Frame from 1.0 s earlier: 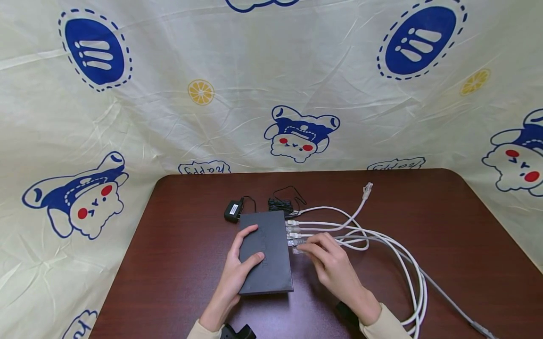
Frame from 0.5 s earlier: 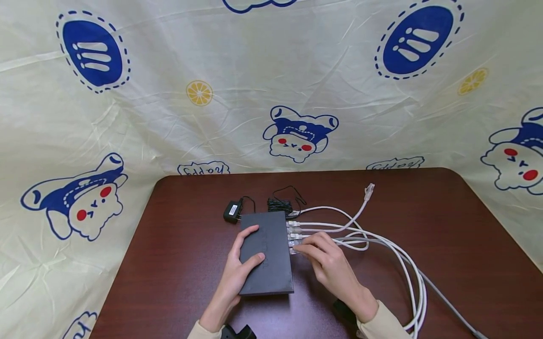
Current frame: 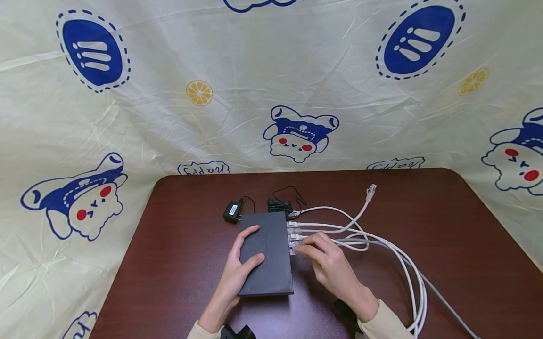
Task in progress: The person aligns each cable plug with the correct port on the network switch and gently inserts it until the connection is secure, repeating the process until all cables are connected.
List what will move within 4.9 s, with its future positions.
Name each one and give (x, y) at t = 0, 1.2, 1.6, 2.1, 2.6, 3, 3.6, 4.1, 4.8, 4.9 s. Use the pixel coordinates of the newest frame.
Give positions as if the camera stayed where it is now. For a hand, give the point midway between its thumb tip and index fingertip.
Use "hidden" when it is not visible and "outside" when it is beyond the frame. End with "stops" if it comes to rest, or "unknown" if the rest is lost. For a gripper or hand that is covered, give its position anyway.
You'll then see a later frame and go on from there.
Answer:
right hand: (308, 247) (308, 248) (307, 248) (309, 248) (319, 254) (327, 256) (333, 256) stops

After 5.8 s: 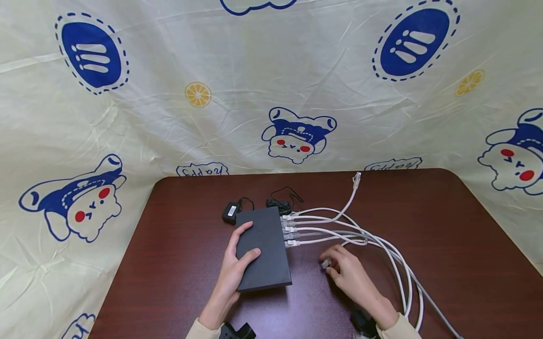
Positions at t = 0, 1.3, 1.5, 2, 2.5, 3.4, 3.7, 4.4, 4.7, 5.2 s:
white ethernet cable: (387, 250) (374, 260) (374, 261) (376, 252) (377, 253) (372, 259) stops
right hand: (332, 261) (318, 259) (319, 260) (318, 252) (312, 251) stops

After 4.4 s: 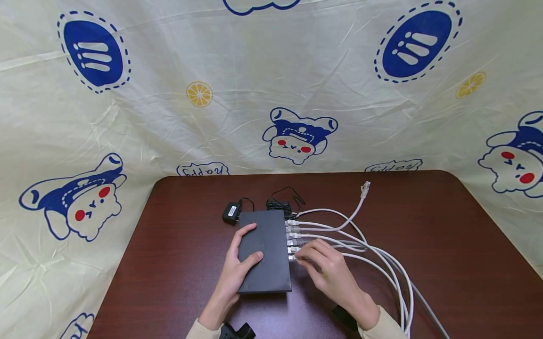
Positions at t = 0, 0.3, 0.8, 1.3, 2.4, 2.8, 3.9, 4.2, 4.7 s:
dark gray network switch: (265, 251) (265, 251) (265, 251) (264, 251) (266, 253) (267, 253) (272, 252) (273, 253) (275, 257)
right hand: (306, 255) (306, 255) (309, 253) (312, 255) (313, 254) (313, 254) (301, 264) (301, 268) (305, 268)

